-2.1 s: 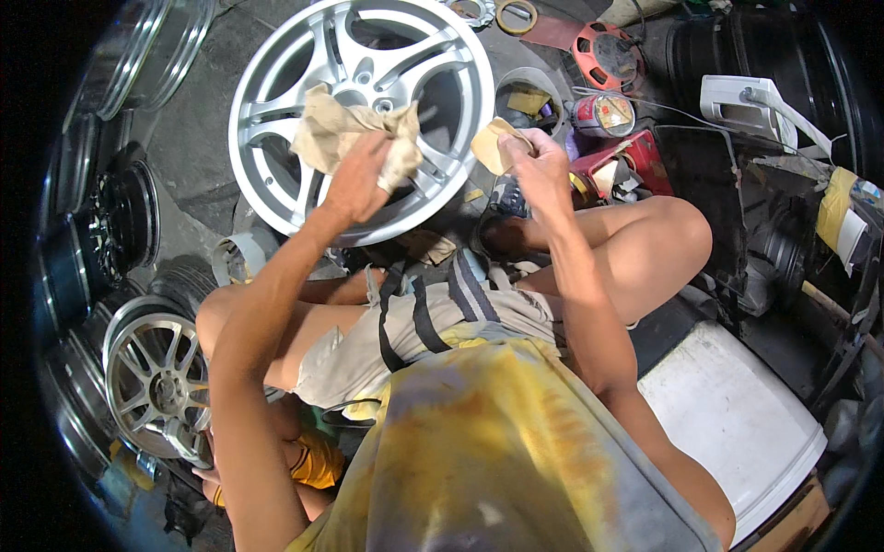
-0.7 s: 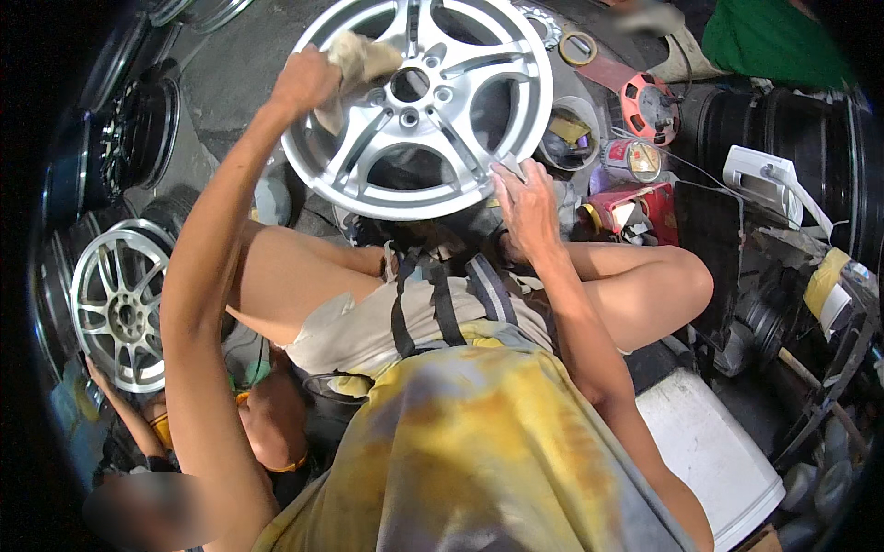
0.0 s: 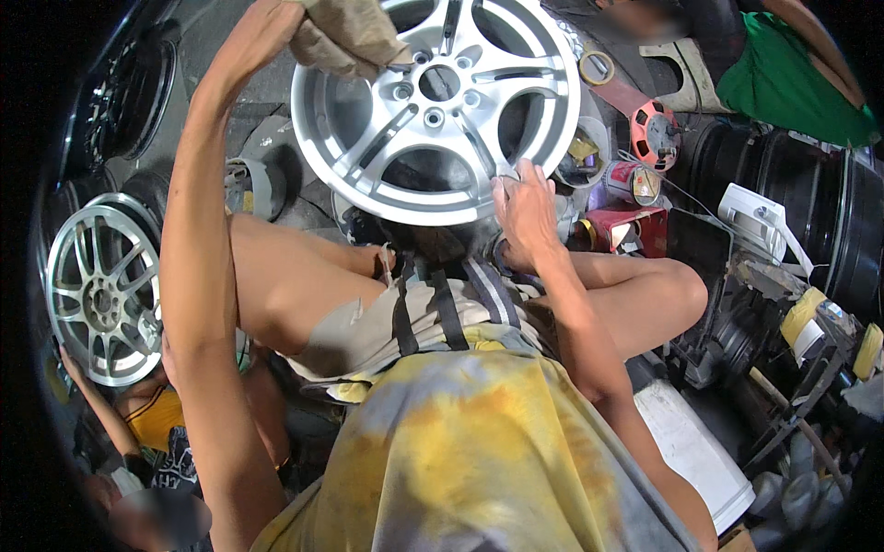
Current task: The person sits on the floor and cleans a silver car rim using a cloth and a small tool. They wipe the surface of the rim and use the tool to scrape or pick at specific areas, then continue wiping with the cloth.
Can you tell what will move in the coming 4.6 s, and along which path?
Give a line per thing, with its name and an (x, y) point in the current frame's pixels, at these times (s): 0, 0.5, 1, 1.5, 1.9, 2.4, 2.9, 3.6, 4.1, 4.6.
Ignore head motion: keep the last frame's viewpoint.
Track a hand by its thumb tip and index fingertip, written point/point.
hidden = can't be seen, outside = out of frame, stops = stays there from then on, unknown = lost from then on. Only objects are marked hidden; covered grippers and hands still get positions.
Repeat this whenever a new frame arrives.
beige wiping cloth: (348, 34) (357, 29) (344, 40) (332, 42) (328, 47) (338, 45) (343, 51) (298, 106) (307, 30) (361, 28)
small folded sandpaper piece: (507, 178) (465, 123) (472, 130) (476, 134) (475, 128) (472, 125) (485, 145) (514, 133) (474, 158) (522, 130)
left hand: outside/(321, 5) outside/(306, 7) outside/(309, 13) outside/(299, 19) outside/(302, 17) (305, 7)/(305, 18) (322, 31)/(321, 45) (280, 98)/(280, 104) (303, 43)/(308, 47) (340, 39)/(340, 37)
right hand: (497, 186)/(504, 188) (457, 133)/(464, 127) (467, 140)/(473, 135) (471, 137)/(477, 136) (470, 135)/(479, 131) (469, 121)/(478, 121) (487, 140)/(495, 146) (512, 130)/(504, 132) (473, 151)/(452, 159) (511, 139)/(508, 130)

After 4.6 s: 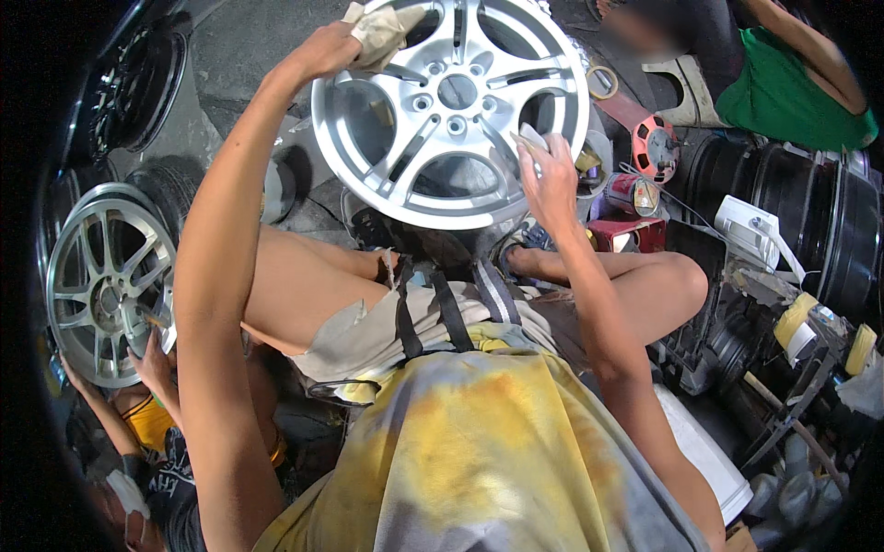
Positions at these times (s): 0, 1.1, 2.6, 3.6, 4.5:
small folded sandpaper piece: (532, 141) (493, 129) (497, 137) (483, 108) (477, 125)
left hand: (357, 43)/(355, 41) (345, 9)/outside (358, 3)/(365, 2) (357, 18)/(360, 16) (343, 19)/(352, 12)
right hand: (521, 149)/(518, 141) (490, 150)/(494, 143) (496, 144)/(498, 137) (483, 136)/(480, 136) (475, 126)/(479, 130)

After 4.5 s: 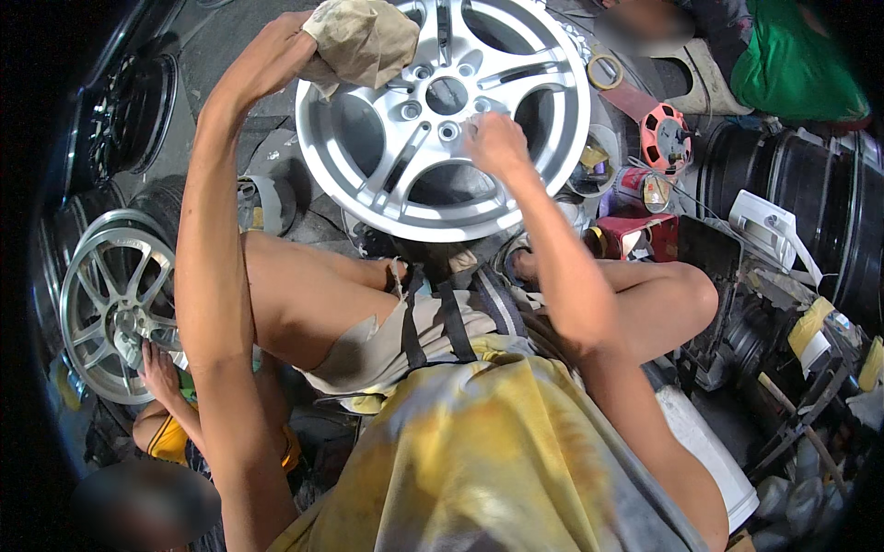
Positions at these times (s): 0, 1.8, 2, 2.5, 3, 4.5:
beige wiping cloth: (362, 41) (357, 67) (342, 73) (352, 73) (355, 75) (364, 78)
small folded sandpaper piece: (472, 127) (518, 160) (503, 145) (506, 148) (520, 139) (527, 155)
right hand: (469, 129)/(475, 132) (524, 169)/(515, 158) (515, 160)/(509, 148) (515, 156)/(516, 150) (538, 151)/(521, 139) (535, 163)/(527, 156)

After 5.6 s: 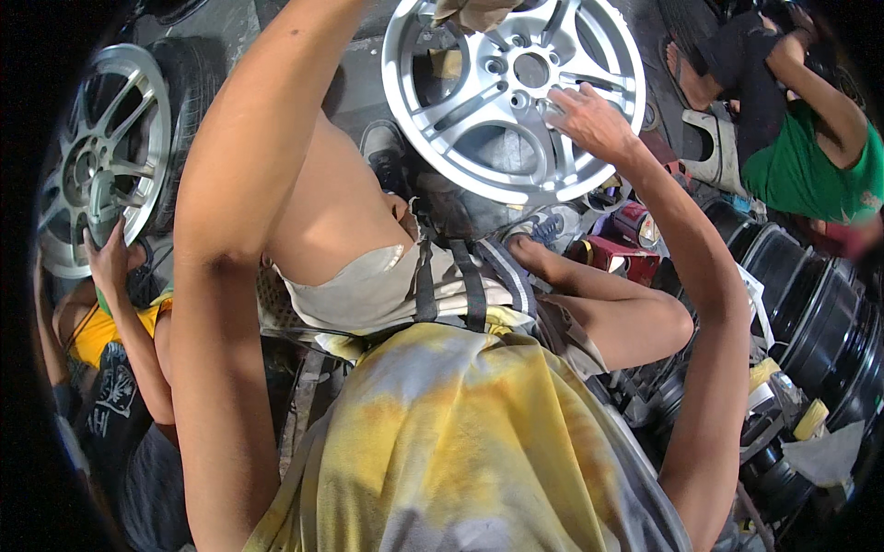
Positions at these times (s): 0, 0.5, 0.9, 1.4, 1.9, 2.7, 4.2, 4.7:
beige wiping cloth: (474, 12) (473, 16) (473, 19) (477, 21) (493, 24) (502, 25) (494, 15) (505, 12)
small folded sandpaper piece: (554, 110) (556, 126) (551, 120) (560, 137) (546, 110) (553, 173) stops
right hand: (566, 127)/(553, 118) (575, 142)/(558, 129) (571, 133)/(551, 119) (573, 152)/(561, 144) (566, 136)/(548, 126) (546, 174)/(553, 173) stops

